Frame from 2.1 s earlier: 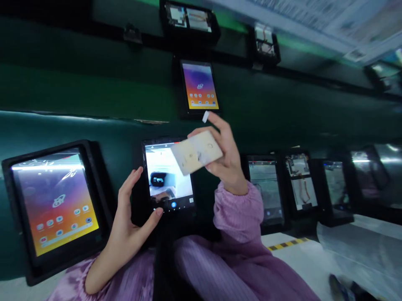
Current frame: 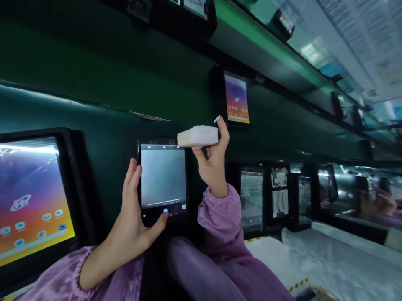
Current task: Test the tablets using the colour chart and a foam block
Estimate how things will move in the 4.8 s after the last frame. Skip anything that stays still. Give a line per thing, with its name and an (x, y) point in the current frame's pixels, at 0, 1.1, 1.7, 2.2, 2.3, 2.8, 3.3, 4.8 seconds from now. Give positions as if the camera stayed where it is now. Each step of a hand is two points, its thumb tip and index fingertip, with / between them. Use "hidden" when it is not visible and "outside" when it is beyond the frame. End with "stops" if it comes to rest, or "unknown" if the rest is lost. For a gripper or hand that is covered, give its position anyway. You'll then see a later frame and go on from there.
white foam block: (198, 136) (208, 143) stops
blue pen: (219, 183) (219, 183) (219, 183) (219, 183) (219, 183) (218, 197) (224, 184) (206, 193)
small white sticker: (217, 119) (231, 131) (176, 183) (167, 184) (167, 182) hidden hidden hidden
left hand: (164, 208)/(139, 166) (164, 211)/(146, 169) (163, 211)/(144, 170) (162, 212)/(145, 171) (163, 213)/(145, 170) (163, 210)/(145, 171) (159, 216)/(146, 178) (161, 215)/(150, 174)
right hand: (195, 144)/(218, 117) (209, 148)/(231, 126) (174, 183)/(173, 184) (169, 181)/(166, 182) (169, 180)/(165, 179) (205, 175)/(212, 171) (221, 181)/(221, 170) (177, 184)/(194, 195)

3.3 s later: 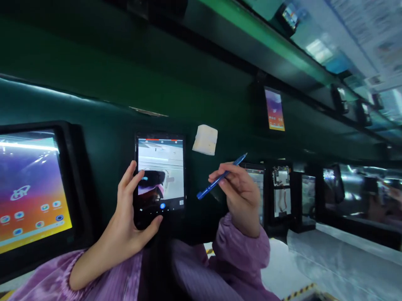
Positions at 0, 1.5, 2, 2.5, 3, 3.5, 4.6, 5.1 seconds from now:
blue pen: (221, 176) (203, 186) (203, 185) (204, 186) (204, 184) stops
right hand: (219, 175)/(219, 163) (176, 178)/(191, 188) (175, 178)/(191, 188) (174, 179)/(191, 190) (176, 176)/(192, 190) (177, 176)/(193, 189) stops

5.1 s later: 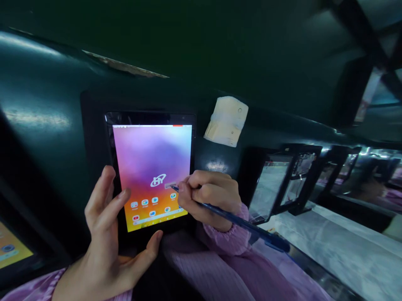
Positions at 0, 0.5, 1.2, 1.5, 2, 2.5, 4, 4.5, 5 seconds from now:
black tablet: (153, 173) (153, 173) (154, 172) (154, 172) (154, 172) (154, 172) (155, 179) (197, 105) outside
blue pen: (230, 217) (231, 218) (232, 217) (233, 216) (234, 216) (235, 215) (247, 217) (213, 169) (216, 158)
right hand: (180, 183)/(204, 205) (183, 185)/(207, 208) (182, 182)/(204, 205) (182, 182)/(205, 207) (182, 182)/(207, 209) (184, 180)/(206, 207) (192, 182)/(214, 203) (231, 163)/(215, 157) (200, 207)/(181, 198)

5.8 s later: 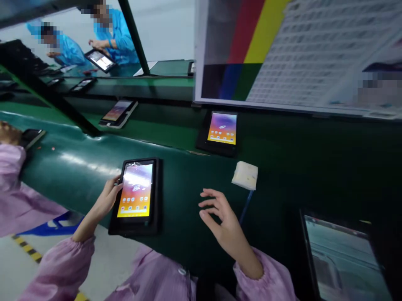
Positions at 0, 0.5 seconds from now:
black tablet: (136, 191) (181, 198)
left hand: (123, 177)/(123, 176) (164, 178)/(166, 167)
right hand: (201, 208)/(202, 193) (196, 218)/(206, 187)

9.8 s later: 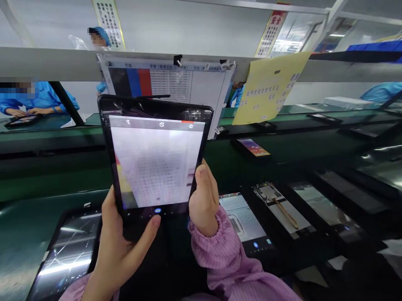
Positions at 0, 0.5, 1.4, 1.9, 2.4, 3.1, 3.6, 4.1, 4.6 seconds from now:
white foam block: hidden hidden hidden hidden hidden (179, 185) (155, 184) (150, 185) (148, 186)
black tablet: (156, 159) (155, 157) (155, 157) (157, 158) (146, 178) (132, 241) (135, 233) (135, 232) (135, 230)
left hand: (155, 213)/(122, 179) (155, 210)/(121, 178) (154, 212)/(122, 179) (133, 216)/(117, 183) unknown
right hand: (202, 165)/(187, 155) (202, 165)/(189, 153) (202, 169)/(190, 157) (199, 167)/(184, 156) (176, 173)/(169, 167) (173, 184)/(185, 176) (153, 192)/(159, 173) (147, 192)/(153, 174) (147, 194)/(149, 175)

